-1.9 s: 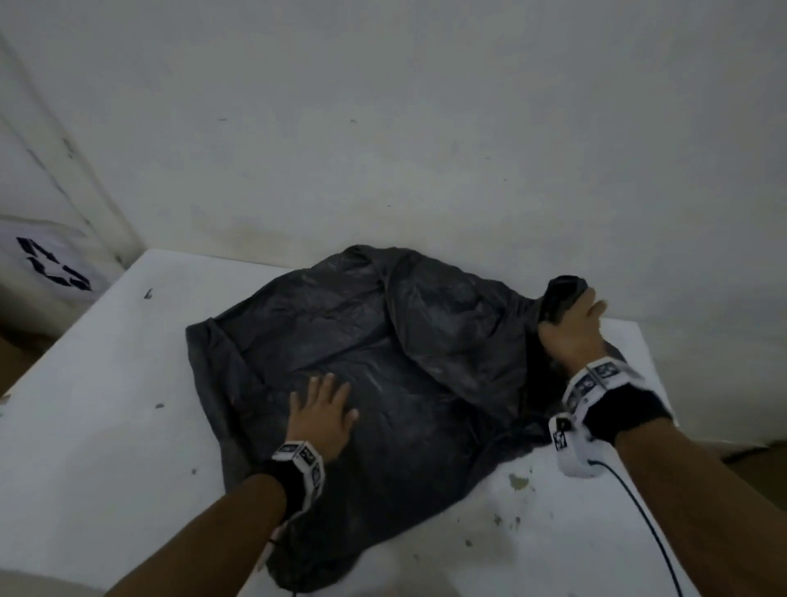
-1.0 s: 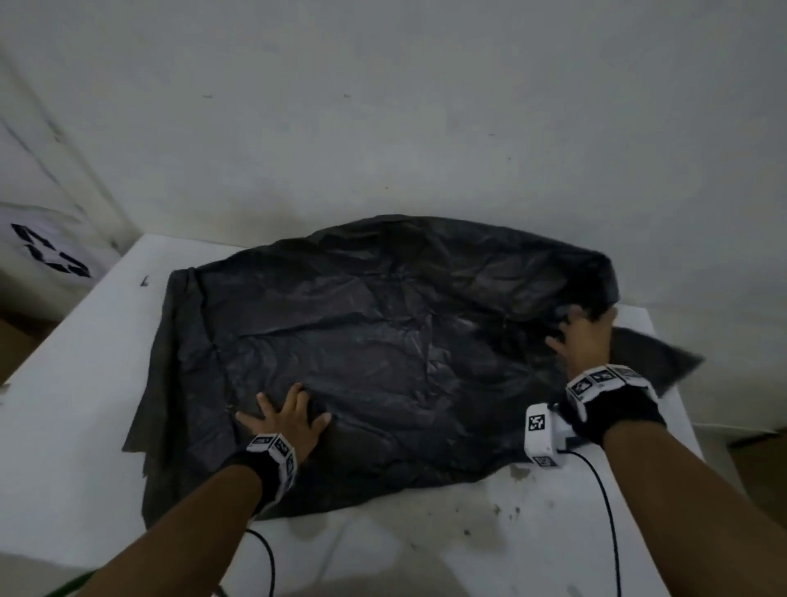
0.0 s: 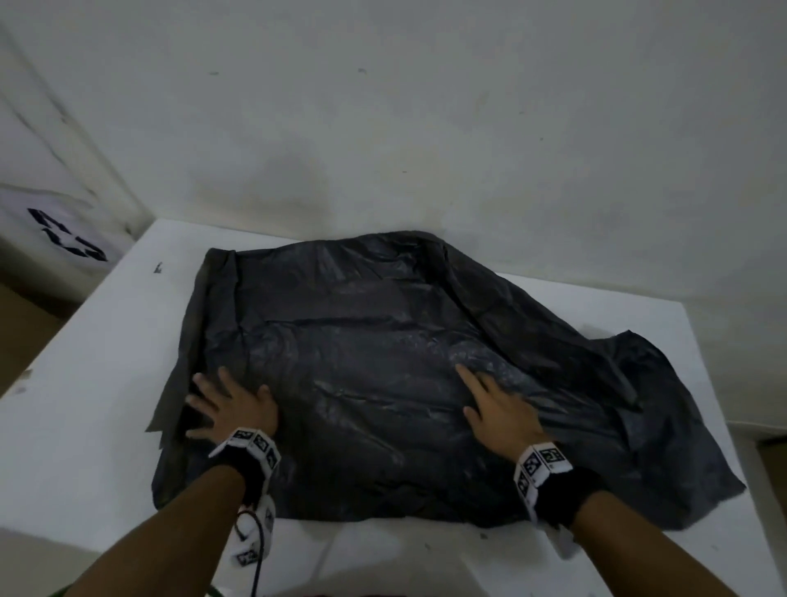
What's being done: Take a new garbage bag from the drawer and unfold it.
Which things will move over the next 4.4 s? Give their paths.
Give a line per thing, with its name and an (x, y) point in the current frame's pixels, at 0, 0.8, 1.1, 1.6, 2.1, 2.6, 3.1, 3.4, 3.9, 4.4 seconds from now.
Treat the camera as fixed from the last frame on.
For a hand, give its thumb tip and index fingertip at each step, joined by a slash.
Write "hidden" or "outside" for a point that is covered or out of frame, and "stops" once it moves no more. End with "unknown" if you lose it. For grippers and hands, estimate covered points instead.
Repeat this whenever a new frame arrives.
black garbage bag: (412, 388) (463, 402) (502, 416) (547, 410) (492, 372) (500, 406) (464, 269) (470, 333) (507, 434) (474, 424)
left hand: (267, 390)/(225, 370) (287, 311)/(313, 317) (356, 319)/(369, 322) (423, 320)/(428, 324) (326, 279)/(354, 264) (403, 314)/(436, 312) (292, 221)/(315, 207) (321, 252)/(342, 244) (469, 281)/(475, 294) (382, 236)/(391, 243)
right hand: (467, 408)/(463, 364) (328, 341)/(336, 330) (361, 320)/(378, 345) (417, 315)/(422, 337) (547, 290)/(516, 274) (466, 330)/(502, 290) (636, 245)/(534, 222) (552, 286)/(501, 293) (444, 334)/(451, 253) (467, 218)/(463, 284)

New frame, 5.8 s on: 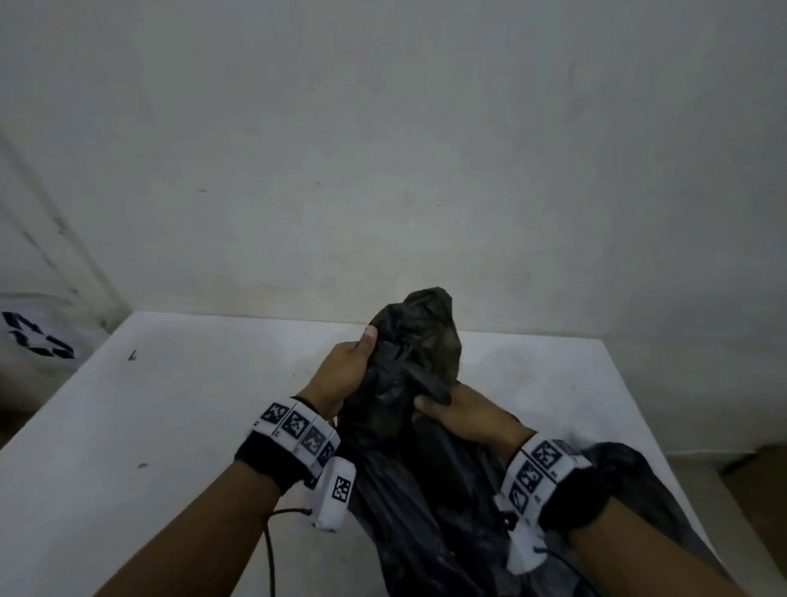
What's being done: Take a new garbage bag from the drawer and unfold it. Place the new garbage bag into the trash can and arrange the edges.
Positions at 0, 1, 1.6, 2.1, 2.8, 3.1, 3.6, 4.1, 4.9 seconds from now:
black garbage bag: (430, 468) (456, 488) (674, 458) outside outside outside outside outside (698, 537)
left hand: (375, 324)/(390, 359) (344, 358)/(312, 357) (618, 468)/(655, 528) outside outside outside outside (768, 482)/(758, 463) (690, 529)/(666, 522)
right hand: (406, 397)/(419, 384) (637, 392)/(585, 414) outside outside outside outside outside outside (714, 515)/(722, 522)

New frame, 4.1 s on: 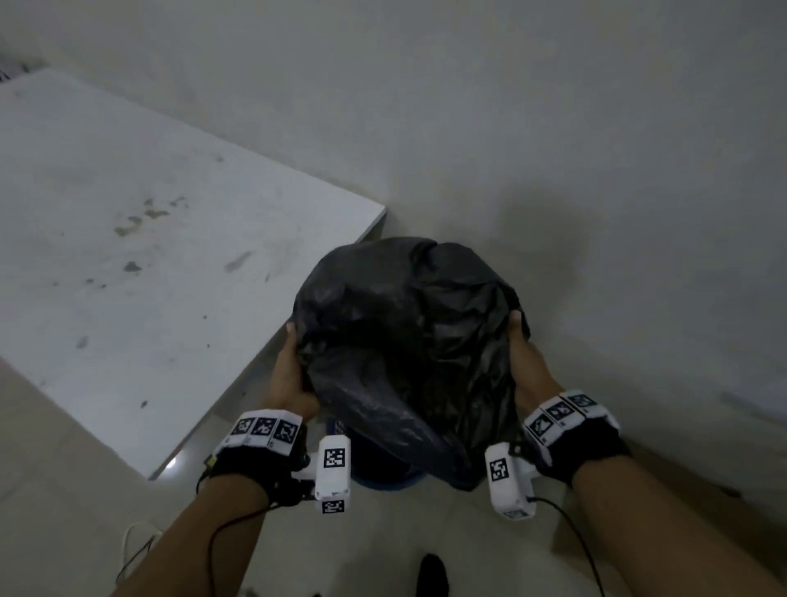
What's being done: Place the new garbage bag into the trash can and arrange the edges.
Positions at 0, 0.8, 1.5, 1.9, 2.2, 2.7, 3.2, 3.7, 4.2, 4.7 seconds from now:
black garbage bag: (412, 351) (380, 420) (393, 430) (382, 430) (388, 431) (385, 437) (384, 437) (388, 443) (388, 448) (387, 441)
left hand: (295, 319)/(340, 321) (361, 403)/(370, 400) (376, 434)/(365, 406) (371, 422)/(377, 421) (354, 416)/(360, 414) (328, 435)/(344, 436) (331, 446)/(342, 436) (331, 447)/(349, 446) (348, 461)/(352, 461) (329, 448)/(316, 429)
right hand: (512, 310)/(486, 339) (397, 406)/(416, 423) (420, 430)/(437, 421) (396, 425)/(403, 408) (410, 416)/(419, 406) (434, 437)/(447, 455) (442, 437)/(430, 438) (441, 452)/(449, 466) (446, 455)/(453, 468) (452, 431)/(471, 412)

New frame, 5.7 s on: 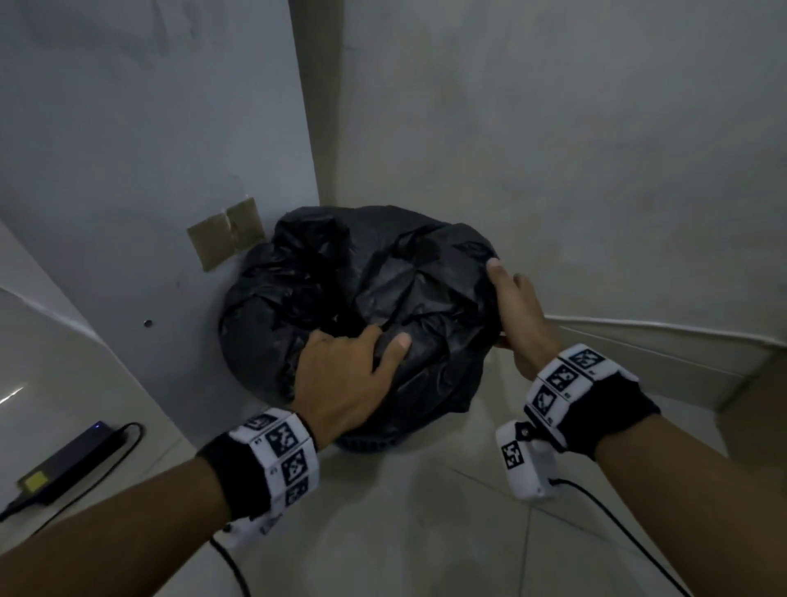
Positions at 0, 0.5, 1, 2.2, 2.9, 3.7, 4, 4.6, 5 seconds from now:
black garbage bag: (363, 308) (392, 307) (394, 311) (385, 326) (386, 309) (393, 309) (384, 304) (382, 308) (395, 315)
blue mesh trash can: (373, 441) (386, 423) (389, 432) (396, 427) (389, 412) (388, 415) (416, 408) (395, 391) (395, 391)
left hand: (406, 341)/(380, 354) (335, 307)/(338, 313) (379, 326)/(355, 361) (326, 336)/(319, 345) (362, 333)/(346, 350) (343, 350)/(305, 353) (409, 366)/(407, 369) (392, 362)/(402, 358) (389, 369)/(406, 365)
right hand: (490, 261)/(503, 276) (485, 338)/(495, 316) (490, 259)/(504, 266) (476, 318)/(462, 314) (512, 283)/(476, 294) (500, 337)/(504, 342) (464, 325)/(464, 327) (464, 355)/(449, 342) (497, 347)/(501, 328)

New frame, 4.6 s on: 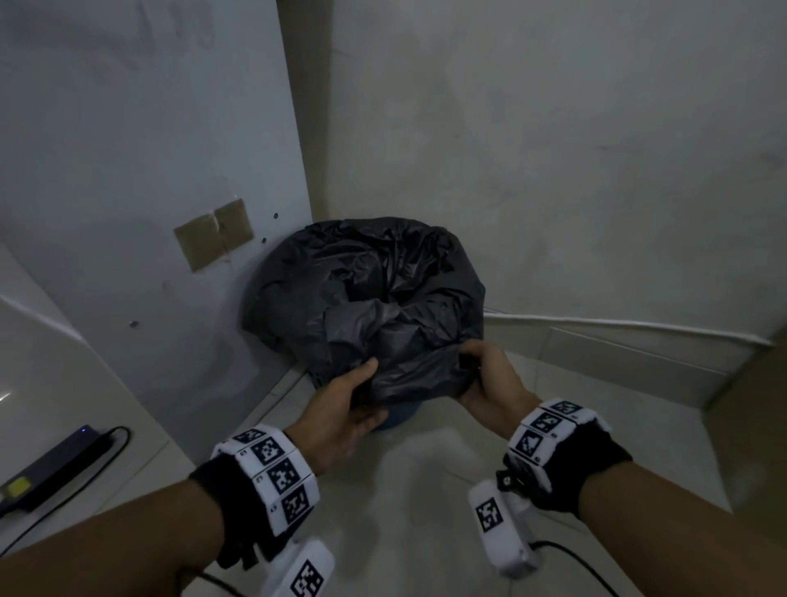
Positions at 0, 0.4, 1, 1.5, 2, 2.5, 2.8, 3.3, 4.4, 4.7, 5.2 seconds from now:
black garbage bag: (371, 308) (384, 314) (375, 314) (367, 298) (369, 294) (378, 279) (370, 276) (372, 275) (377, 273) (374, 270) (366, 266)
left hand: (381, 361)/(391, 358) (377, 367)/(394, 364) (347, 379)/(340, 388) (385, 378)/(394, 378) (391, 364)/(393, 363) (388, 358)/(389, 321) (389, 357)/(382, 310) (372, 337)/(368, 334) (383, 318)/(376, 317) (379, 315)/(373, 316) (375, 312)/(368, 313)
right hand: (452, 354)/(438, 341) (486, 347)/(490, 328) (459, 381)/(479, 368) (416, 362)/(416, 381) (406, 356)/(412, 355) (430, 343)/(435, 341) (414, 354)/(419, 352) (408, 359)/(406, 361) (406, 350)/(403, 351) (393, 352)/(396, 353) (388, 348)/(376, 348)

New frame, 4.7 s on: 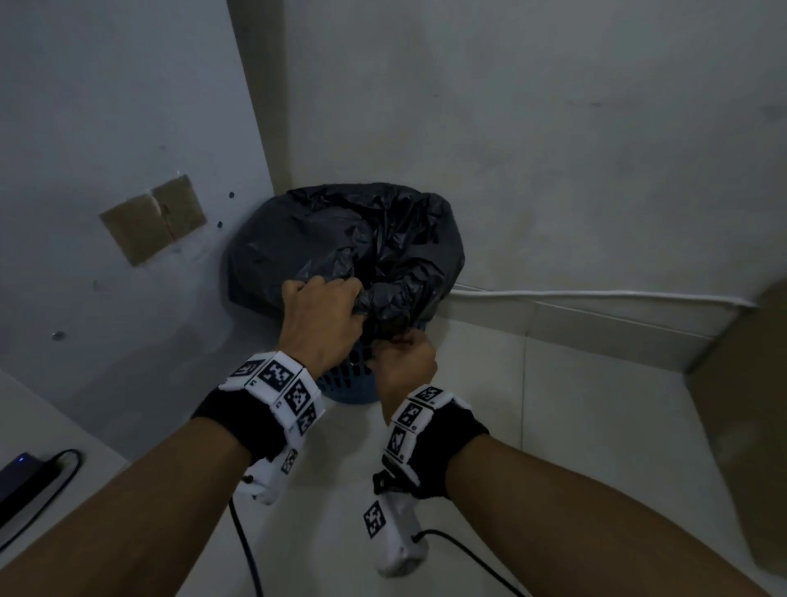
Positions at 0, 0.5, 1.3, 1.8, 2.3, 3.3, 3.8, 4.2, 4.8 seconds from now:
black garbage bag: (352, 252) (342, 248) (345, 251) (353, 255) (356, 255) (353, 250) (346, 254) (331, 257) (329, 266)
blue mesh trash can: (352, 375) (352, 375) (352, 375) (352, 375) (352, 375) (404, 375) (379, 369) (377, 384) (363, 387)
left hand: (361, 303)/(354, 306) (355, 300)/(348, 302) (357, 297)/(351, 302) (365, 298)/(358, 304) (360, 304)/(354, 306) (407, 324)/(397, 275) (346, 309)/(338, 300) (377, 309)/(362, 281) (325, 318)/(326, 299)
right hand: (379, 343)/(382, 343) (372, 339)/(360, 339) (374, 341)/(360, 345) (368, 341)/(363, 361) (402, 323)/(387, 326) (436, 281)/(419, 301) (444, 289)/(440, 297) (412, 321)/(405, 323) (413, 314)/(410, 320)

